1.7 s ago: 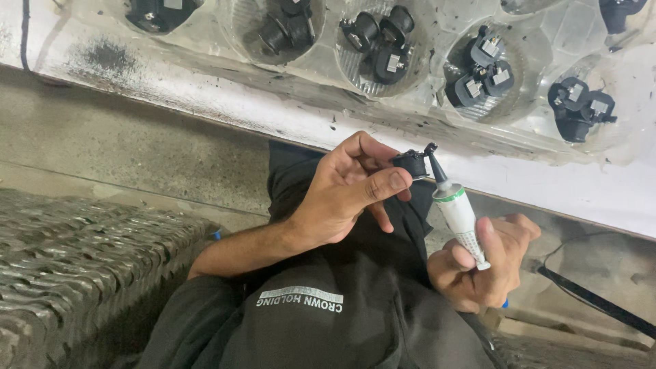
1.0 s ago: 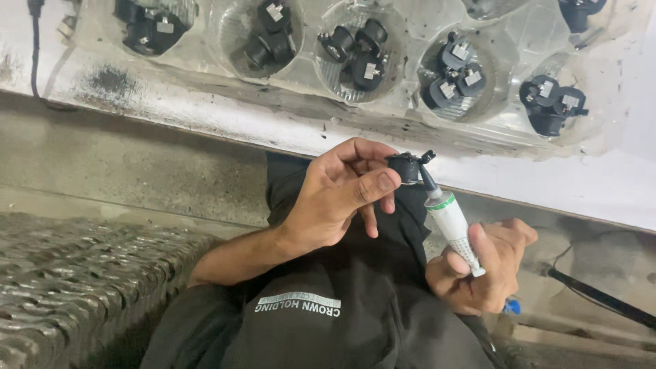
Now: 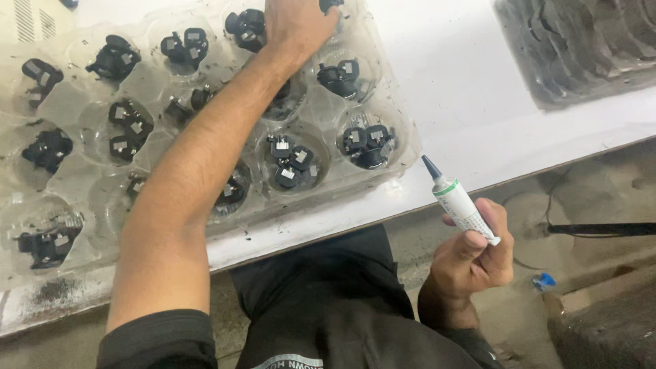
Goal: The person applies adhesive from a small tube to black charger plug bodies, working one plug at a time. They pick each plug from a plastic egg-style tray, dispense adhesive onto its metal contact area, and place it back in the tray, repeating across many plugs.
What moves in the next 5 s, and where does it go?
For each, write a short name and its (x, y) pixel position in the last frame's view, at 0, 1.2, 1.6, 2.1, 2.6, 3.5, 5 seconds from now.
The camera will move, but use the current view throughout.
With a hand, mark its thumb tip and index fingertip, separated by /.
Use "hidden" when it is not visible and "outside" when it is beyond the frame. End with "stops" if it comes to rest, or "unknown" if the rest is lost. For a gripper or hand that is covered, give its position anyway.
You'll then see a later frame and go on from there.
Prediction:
white adhesive tube with black nozzle: (458, 205) (474, 161) (379, 196) (342, 224) (312, 243) (317, 245) (323, 243)
black charger plug body: hidden (324, 1) (367, 256) (256, 207) (259, 211) (261, 215) (277, 223)
left hand: (338, 10)/(318, 1) (332, 23)/(329, 6) (364, 265)/(369, 240) (248, 231)/(243, 195) (252, 234)/(249, 196) (252, 236)/(255, 202) (266, 236)/(271, 226)
right hand: (477, 239)/(483, 204) (487, 191)/(494, 159) (391, 227)/(398, 185) (358, 250)/(365, 214) (326, 258)/(331, 236) (331, 261)/(335, 243) (336, 257)/(340, 242)

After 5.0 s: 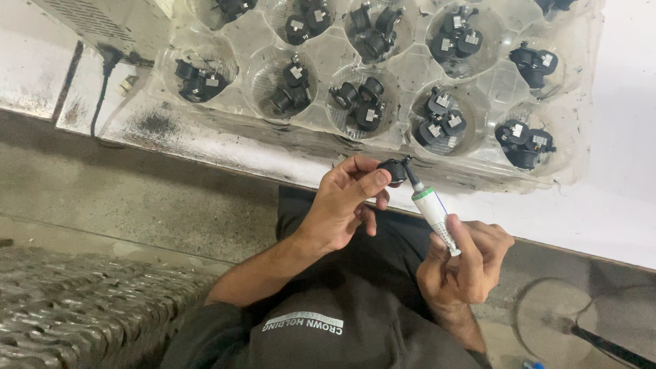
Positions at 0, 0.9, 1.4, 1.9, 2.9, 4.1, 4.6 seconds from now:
white adhesive tube with black nozzle: (433, 211) (548, 218) (594, 229) (635, 229) (615, 191) (504, 206) (453, 214)
black charger plug body: (393, 172) hidden hidden hidden hidden outside outside
black charger plug body: hidden hidden hidden hidden hidden (445, 221) (411, 154)
right hand: (437, 231)/(453, 219) (554, 246)/(568, 230) (598, 261)/(611, 243) (647, 257)/(653, 229) (621, 221)/(623, 191) (511, 240)/(524, 208) (460, 232)/(478, 219)

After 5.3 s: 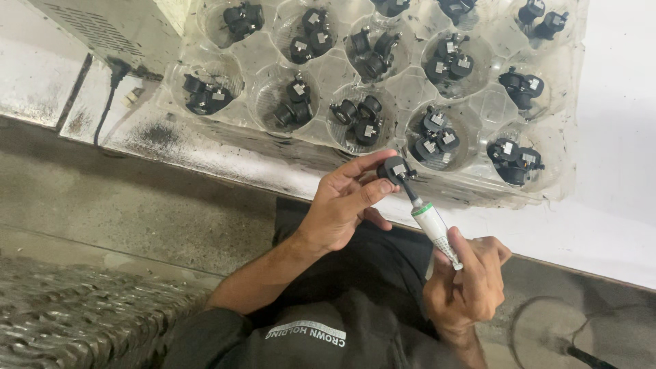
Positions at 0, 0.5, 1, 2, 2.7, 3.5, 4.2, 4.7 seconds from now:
white adhesive tube with black nozzle: (433, 227) (433, 228) (438, 221) (433, 222) (486, 217) (560, 232) (595, 215) (608, 222)
black charger plug body: (396, 170) (399, 186) (399, 184) (397, 184) (447, 108) (525, 30) stops
black charger plug body: (532, 86) (532, 86) (532, 86) (532, 86) (532, 86) (532, 86) (532, 86) (533, 108)
left hand: (381, 187)/(391, 153) (384, 190)/(395, 177) (384, 190)/(386, 183) (381, 189)/(383, 185) (441, 118)/(428, 106) (498, 40)/(517, 36) (391, 323)/(414, 317) (543, 109)/(534, 107)
right hand: (440, 245)/(455, 230) (443, 249)/(459, 236) (445, 242)/(461, 227) (441, 240)/(455, 226) (492, 239)/(510, 225) (562, 255)/(583, 244) (592, 240)/(608, 226) (603, 250)/(624, 234)

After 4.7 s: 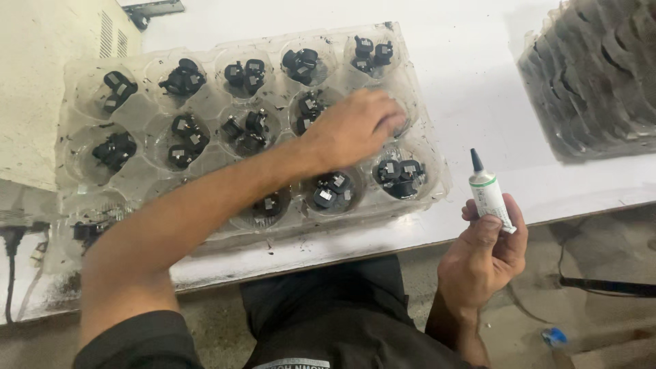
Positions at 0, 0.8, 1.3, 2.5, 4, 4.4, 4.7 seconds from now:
white adhesive tube with black nozzle: (488, 196) (477, 226) (395, 224) (349, 255) (350, 255) (350, 256) (355, 260)
black charger plug body: (397, 123) (420, 232) (348, 248) (299, 222) (311, 232) stops
left hand: (400, 125)/(397, 121) (408, 249)/(420, 219) (354, 268)/(347, 236) (295, 244)/(290, 210) (301, 244)/(302, 238) (300, 246)/(303, 238) (301, 248)/(305, 242)
right hand: (493, 222)/(505, 199) (483, 252)/(497, 227) (409, 243)/(412, 223) (367, 267)/(366, 254) (359, 267)/(367, 257) (359, 269)/(366, 257) (365, 272)/(372, 262)

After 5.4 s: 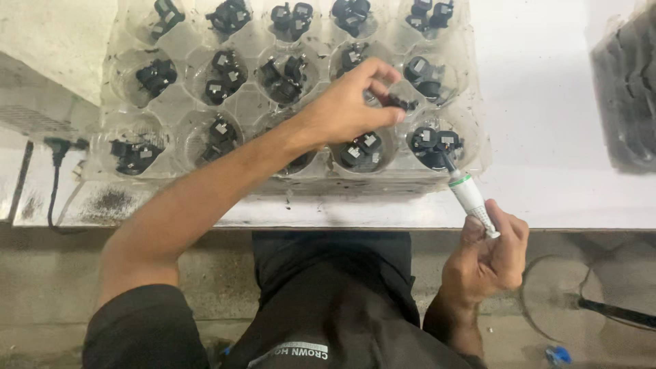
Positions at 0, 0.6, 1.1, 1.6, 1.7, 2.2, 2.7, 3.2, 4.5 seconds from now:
white adhesive tube with black nozzle: (469, 198) (586, 197) (523, 171) (400, 217) (385, 216) (366, 211) (366, 216) (367, 221) (373, 214)
black charger plug body: (398, 103) (426, 72) (446, 73) stops
black charger plug body: (417, 69) (421, 60) (424, 51) (323, 168) (319, 168) (314, 172) (314, 175) (315, 176) (328, 188)
left hand: (401, 114)/(397, 77) (408, 68)/(418, 65) (424, 68)/(429, 44) (320, 188)/(324, 150) (318, 188)/(321, 151) (314, 192)/(313, 157) (314, 196)/(315, 160) (312, 194)/(315, 161) (322, 198)/(325, 189)
right hand: (475, 213)/(490, 203) (592, 223)/(599, 199) (536, 198)/(530, 171) (410, 232)/(424, 210) (398, 229)/(408, 209) (381, 225)/(384, 207) (380, 228)/(383, 214) (381, 233)/(382, 220) (384, 227)/(391, 214)

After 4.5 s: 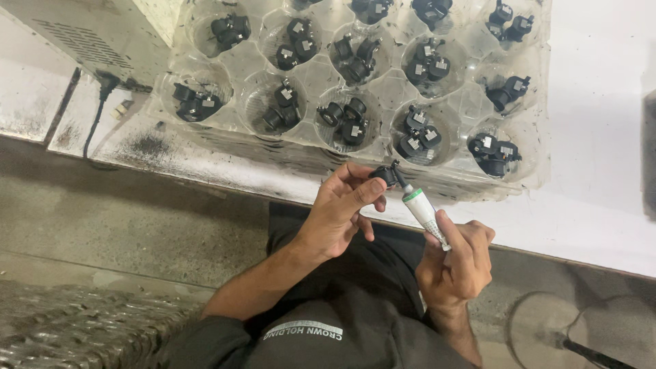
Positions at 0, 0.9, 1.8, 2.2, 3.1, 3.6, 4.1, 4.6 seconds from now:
white adhesive tube with black nozzle: (422, 210) (426, 216) (557, 216) (573, 218) (520, 233) (445, 225) (432, 218) (430, 220)
black charger plug body: (384, 176) (391, 176) hidden hidden (494, 70) stops
black charger plug body: (498, 97) (498, 97) (498, 97) (491, 150) (475, 265) (399, 163) (394, 167) (392, 167)
left hand: (373, 185)/(374, 177) (374, 174)/(380, 177) (482, 64)/(485, 61) (486, 89)/(485, 86) (470, 281)/(495, 256) (385, 182)/(394, 148) (383, 184)/(391, 150) (381, 183)/(390, 152)
right hand: (429, 225)/(442, 213) (435, 232)/(447, 219) (559, 239)/(578, 226) (569, 241)/(590, 230) (509, 252)/(537, 245) (451, 239)/(469, 232) (437, 233)/(453, 225) (437, 235)/(450, 227)

